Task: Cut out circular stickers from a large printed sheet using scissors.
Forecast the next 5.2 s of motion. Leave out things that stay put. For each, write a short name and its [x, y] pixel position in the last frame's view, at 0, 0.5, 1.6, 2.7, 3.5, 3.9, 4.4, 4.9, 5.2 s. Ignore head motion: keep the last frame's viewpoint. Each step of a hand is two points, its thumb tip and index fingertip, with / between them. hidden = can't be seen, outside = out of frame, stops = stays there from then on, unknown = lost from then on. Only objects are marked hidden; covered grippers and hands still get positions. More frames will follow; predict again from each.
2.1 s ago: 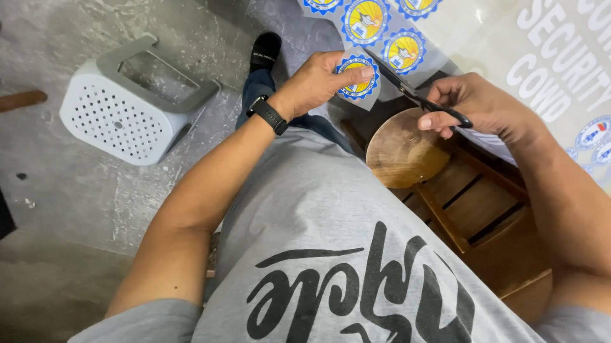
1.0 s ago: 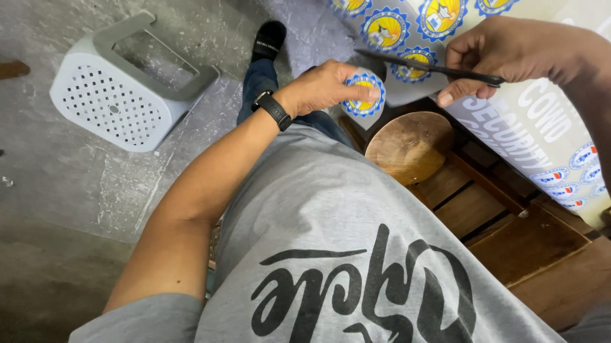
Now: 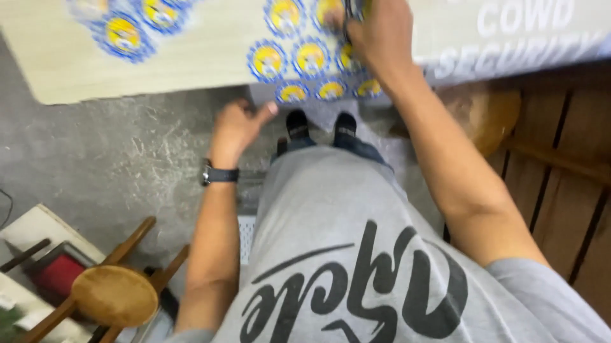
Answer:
black scissors: outside outside [343, 112] [338, 102] [340, 89] [340, 91] [343, 89] [364, 64] [369, 55]
large printed sticker sheet: [439, 33] outside outside outside [443, 3] [447, 5] [447, 1] outside outside
round blue and yellow sticker: [293, 93] [300, 90] [304, 40] [301, 45] [307, 34] [306, 40] [304, 46] [301, 54] [303, 60]
left hand: [273, 104]/[255, 117] [281, 94]/[278, 96] [315, 42]/[309, 62] [318, 41]/[316, 58] [320, 34]/[317, 47] [321, 41]/[320, 54] [318, 46]/[317, 60] [312, 51]/[311, 65] [312, 53]/[311, 67]

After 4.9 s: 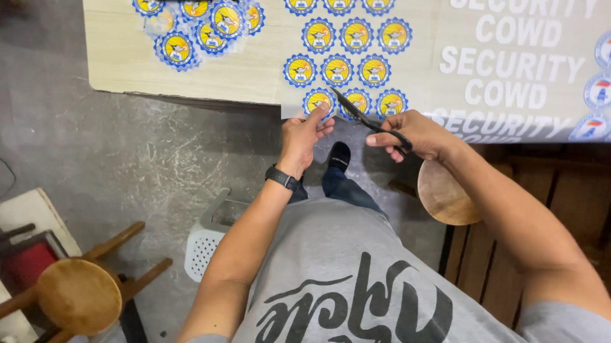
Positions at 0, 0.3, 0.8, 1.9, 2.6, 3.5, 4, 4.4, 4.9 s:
black scissors: [368, 122] [373, 116] [374, 107] [357, 92] [341, 99] [319, 71] [384, 36] [364, 76] [364, 57]
large printed sticker sheet: [439, 62] [437, 48] [431, 35] [419, 46] [426, 51] [459, 13] stops
round blue and yellow sticker: [319, 104] [319, 105] [318, 111] [314, 123] [316, 125] [317, 111] [327, 52] [319, 14] [331, 15]
left hand: [326, 104]/[324, 114] [326, 105]/[323, 116] [329, 112]/[324, 122] [321, 122]/[324, 133] [324, 123]/[327, 131] [325, 117]/[314, 120] [327, 51]/[327, 49] [321, 15]/[317, 17] [334, 13]/[327, 13]
right hand: [368, 141]/[382, 142] [377, 137]/[390, 133] [381, 128]/[393, 121] [379, 109]/[383, 97] [361, 114]/[369, 97] [330, 106]/[336, 89] [345, 74]/[366, 66] [350, 107]/[364, 102] [352, 94]/[367, 89]

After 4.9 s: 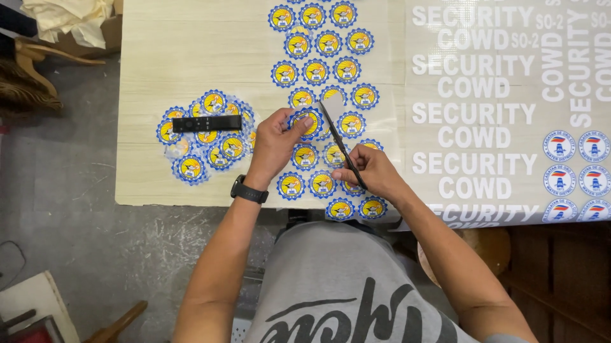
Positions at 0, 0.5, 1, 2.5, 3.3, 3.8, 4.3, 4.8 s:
black scissors: [341, 145] [350, 133] [352, 134] [381, 227] [363, 198] [362, 200] [364, 197] [380, 185]
large printed sticker sheet: [425, 110] [425, 110] [425, 110] [435, 141] [424, 139] [422, 142] [421, 141] [419, 136]
round blue and yellow sticker: [305, 124] [269, 140] [205, 139] [202, 119] stops
round blue and yellow sticker: [340, 210] [340, 210] [340, 210] [349, 165] [345, 162] [346, 164] [346, 166] [345, 169]
left hand: [309, 118]/[305, 115] [274, 137]/[264, 132] [215, 134]/[179, 114] [356, 166]/[349, 169] [352, 167]/[347, 169] [352, 167]/[347, 171] [351, 170]/[346, 175] [351, 175]/[344, 175]
right hand: [334, 176]/[347, 169] [346, 161]/[366, 150] [352, 155]/[373, 133] [374, 239]/[380, 248] [352, 209]/[358, 223] [350, 213]/[359, 225] [351, 212]/[362, 222] [379, 198]/[391, 209]

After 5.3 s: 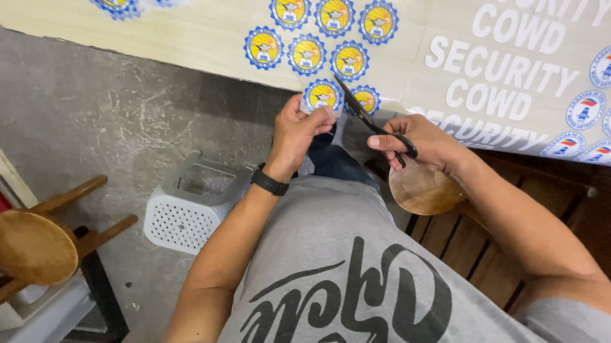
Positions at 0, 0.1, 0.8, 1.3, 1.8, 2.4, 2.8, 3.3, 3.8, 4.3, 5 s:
black scissors: [368, 119] [370, 118] [374, 111] [377, 98] [372, 79] [363, 83] [359, 82] [366, 39] [406, 70] [379, 49] [433, 99]
large printed sticker sheet: [430, 65] [431, 71] [429, 72] [411, 64] [394, 57] [410, 49] [461, 9] [461, 9] [461, 9] outside [514, 39]
round blue and yellow sticker: [323, 97] [322, 97] [319, 107] [314, 113] [313, 115] [319, 123] [311, 126] [143, 5] outside outside hidden
round blue and yellow sticker: [363, 101] [363, 101] [363, 101] [363, 101] [363, 101] [363, 101] [363, 101] [363, 101] [363, 101] [373, 128] [373, 116]
left hand: [332, 108]/[318, 97] [331, 109]/[317, 98] [331, 118]/[318, 104] [323, 114]/[318, 108] [313, 110]/[323, 108] [317, 118]/[328, 115] [311, 118]/[317, 116] [150, 4]/outside [328, 139]/[314, 121] [368, 121]/[359, 116] [356, 92]/[350, 101]
right hand: [368, 143]/[384, 148] [370, 145]/[386, 147] [383, 140]/[397, 134] [393, 125]/[404, 114] [401, 99]/[411, 81] [394, 96]/[399, 77] [387, 103]/[392, 80] [364, 81]/[393, 47] [381, 95]/[412, 88] [380, 93]/[398, 70] [444, 131]/[456, 113]

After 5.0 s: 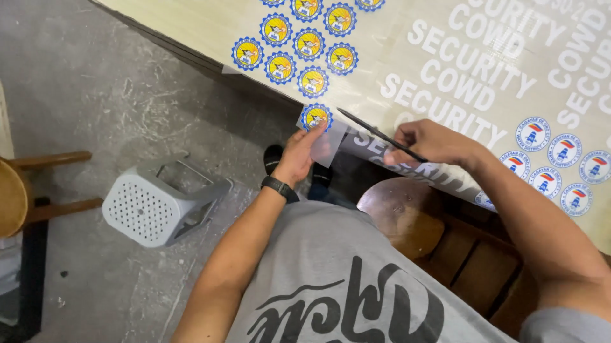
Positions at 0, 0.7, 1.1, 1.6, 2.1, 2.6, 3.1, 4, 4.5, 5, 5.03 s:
black scissors: [382, 135] [374, 131] [372, 128] [367, 121] [365, 112] [354, 113] [345, 42] [328, 90] [321, 83] [325, 69] [326, 68]
large printed sticker sheet: [415, 76] [407, 65] [394, 54] [385, 54] [389, 54] [398, 52] [399, 34] stops
round blue and yellow sticker: [316, 118] [308, 122] [303, 119] [302, 119] [306, 121] [311, 127] [257, 85] [298, 31] [291, 17] [301, 26] [301, 27]
left hand: [324, 118]/[320, 128] [317, 121]/[314, 131] [317, 115]/[314, 123] [319, 115]/[317, 121] [321, 119]/[320, 126] [327, 125]/[324, 132] [286, 87]/[275, 88] [301, 16]/[302, 18] [286, 3]/[287, 7] [296, 14]/[295, 15] [296, 15]/[295, 16]
right hand: [386, 163]/[400, 153] [379, 150]/[392, 148] [379, 150]/[393, 145] [378, 143]/[390, 136] [379, 134]/[389, 124] [368, 131]/[379, 122] [343, 89]/[357, 71] [303, 108]/[318, 114] [299, 108]/[313, 110] [299, 97]/[315, 99] [299, 96]/[315, 98]

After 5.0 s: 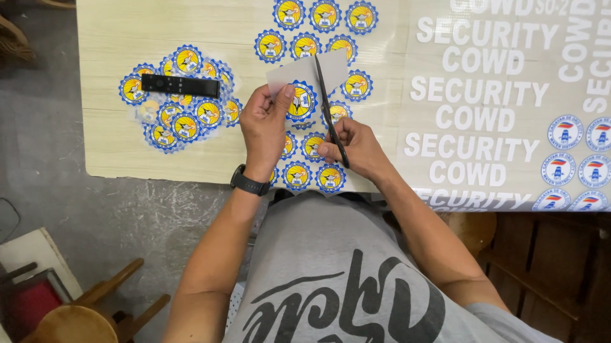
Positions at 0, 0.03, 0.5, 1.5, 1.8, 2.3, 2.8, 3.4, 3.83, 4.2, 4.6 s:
black scissors: [327, 114] [328, 113] [361, 83] [347, 130] [344, 130] [343, 125] [344, 124] [336, 121] [322, 111] [326, 113] [337, 210]
large printed sticker sheet: [420, 97] [420, 97] [420, 97] [420, 97] [420, 97] [420, 97] [420, 97] [420, 97] [420, 97] [369, 142] [376, 152]
round blue and yellow sticker: [299, 100] [299, 100] [308, 129] [296, 92] [302, 101] [307, 110] [305, 118] [181, 115] [162, 118] [162, 118] hidden
left hand: [287, 86]/[285, 84] [288, 87]/[285, 85] [312, 114]/[306, 102] [303, 85]/[296, 83] [303, 93]/[296, 91] [305, 104]/[300, 100] [306, 113]/[302, 108] [178, 110]/[150, 109] [256, 195]/[257, 210] [249, 181]/[250, 192] [291, 179]/[292, 186]
right hand: [315, 151]/[327, 143] [315, 149]/[327, 141] [334, 118]/[346, 111] [340, 158]/[352, 154] [334, 160]/[349, 153] [336, 157]/[351, 151] [339, 157]/[355, 149] [339, 139]/[356, 122] [327, 131]/[344, 115] [339, 136]/[350, 119] [333, 241]/[346, 230]

